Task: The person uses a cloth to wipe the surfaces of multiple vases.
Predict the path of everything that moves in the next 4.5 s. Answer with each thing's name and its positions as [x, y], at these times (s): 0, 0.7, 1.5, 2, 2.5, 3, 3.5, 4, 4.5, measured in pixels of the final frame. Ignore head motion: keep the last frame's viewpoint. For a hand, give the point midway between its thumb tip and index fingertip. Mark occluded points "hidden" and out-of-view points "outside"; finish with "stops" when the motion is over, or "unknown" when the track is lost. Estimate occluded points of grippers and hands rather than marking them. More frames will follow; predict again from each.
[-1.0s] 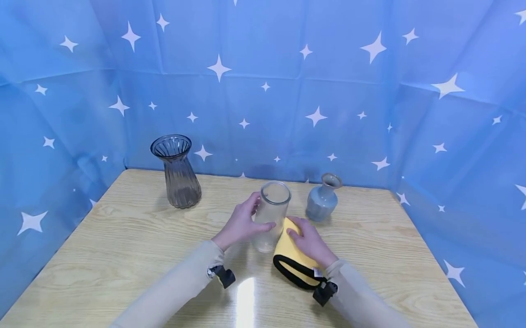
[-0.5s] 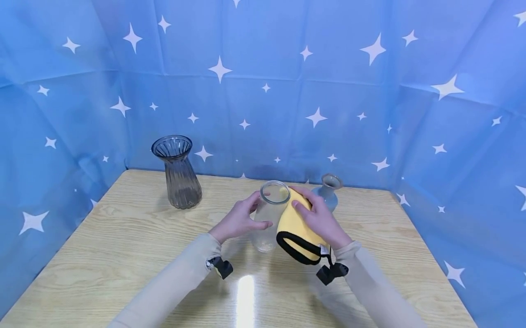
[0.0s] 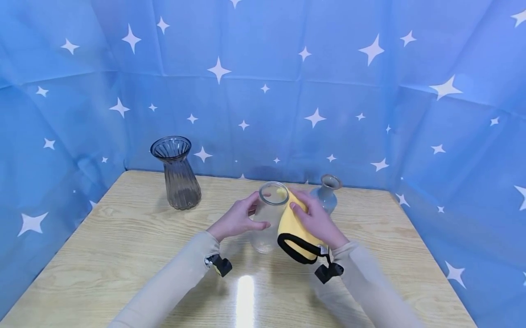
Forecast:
clear glass vase: [269, 217] [269, 220] [268, 222] [269, 222] [270, 223] [271, 223] [270, 224] [263, 218] [243, 201]
yellow cloth with black trim: [298, 229] [295, 255] [295, 254] [303, 231] [301, 234] [300, 255] [298, 266] [316, 274] [331, 282]
left hand: [277, 212] [278, 210] [277, 217] [279, 217] [280, 217] [280, 217] [278, 216] [270, 211] [249, 195]
right hand: [295, 197] [290, 226] [292, 223] [295, 197] [296, 200] [291, 222] [290, 235] [301, 244] [313, 255]

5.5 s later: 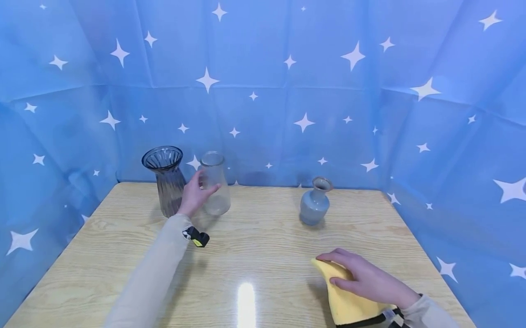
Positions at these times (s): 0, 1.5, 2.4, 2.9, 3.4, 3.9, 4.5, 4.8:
yellow cloth with black trim: [350, 297] [361, 249] [371, 248] [374, 257] [361, 259] [338, 251] [311, 235] [296, 228]
small blue-grey ceramic vase: [315, 203] [315, 203] [318, 201] [315, 205] [303, 208] [291, 211] [281, 212] [275, 209]
left hand: [217, 178] [277, 198] [322, 202] [320, 204] [308, 211] [296, 213] [286, 215] [281, 216]
right hand: [329, 269] [350, 222] [367, 220] [371, 227] [357, 229] [337, 221] [315, 204] [301, 196]

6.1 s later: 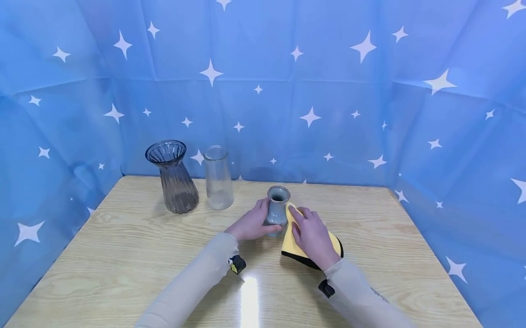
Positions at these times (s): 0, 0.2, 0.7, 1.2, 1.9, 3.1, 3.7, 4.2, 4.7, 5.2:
yellow cloth with black trim: [302, 241] [300, 243] [293, 249] [294, 253] [292, 255] [289, 236] [291, 258] [290, 257] [288, 250] [281, 239]
small blue-grey ceramic vase: [277, 210] [276, 211] [270, 212] [269, 212] [268, 212] [263, 214] stops
left hand: [283, 211] [282, 212] [276, 212] [276, 209] [277, 211] [272, 211] stops
right hand: [297, 215] [297, 216] [293, 219] [291, 225] [289, 227] [282, 217] [286, 232] [282, 232] [288, 220] [284, 207]

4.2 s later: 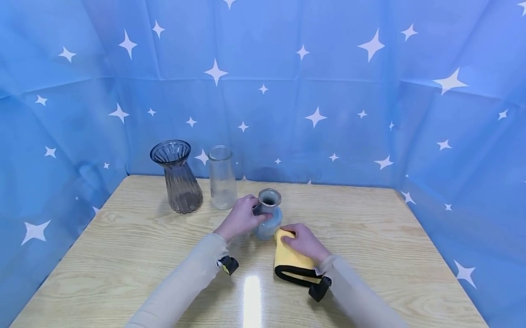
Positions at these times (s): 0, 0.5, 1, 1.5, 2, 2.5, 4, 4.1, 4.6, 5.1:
yellow cloth with black trim: [294, 259] [292, 251] [286, 241] [287, 234] [288, 249] [290, 260] [288, 239] [291, 234] [279, 238] [285, 243]
right hand: [287, 234] [292, 221] [289, 208] [287, 209] [291, 224] [286, 235] [293, 204] [296, 201] [282, 208] [285, 217]

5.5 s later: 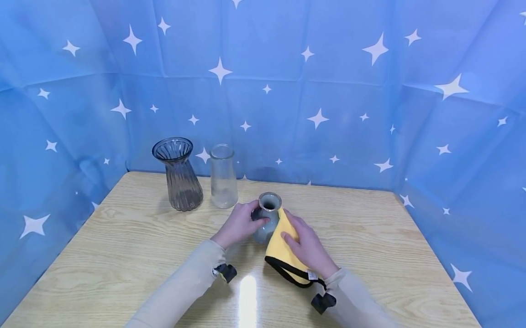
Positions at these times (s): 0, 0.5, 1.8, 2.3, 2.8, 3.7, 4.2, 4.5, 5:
yellow cloth with black trim: [285, 249] [289, 257] [284, 259] [284, 259] [297, 249] [288, 242] [292, 230] [292, 232] [293, 236]
right hand: [290, 221] [290, 225] [284, 236] [283, 235] [291, 224] [289, 209] [292, 203] [291, 205] [287, 209]

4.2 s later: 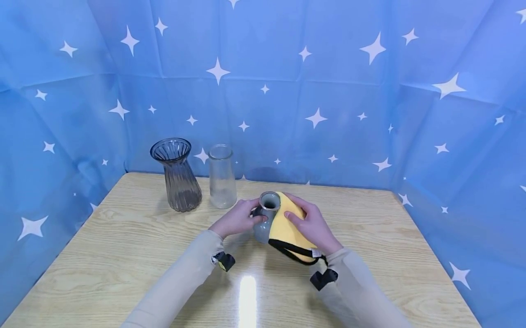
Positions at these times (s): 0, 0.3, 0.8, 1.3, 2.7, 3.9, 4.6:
yellow cloth with black trim: [290, 230] [291, 232] [292, 236] [295, 236] [290, 258] [310, 259] [289, 244]
right hand: [290, 203] [290, 205] [286, 209] [290, 212] [289, 237] [302, 232] [291, 213]

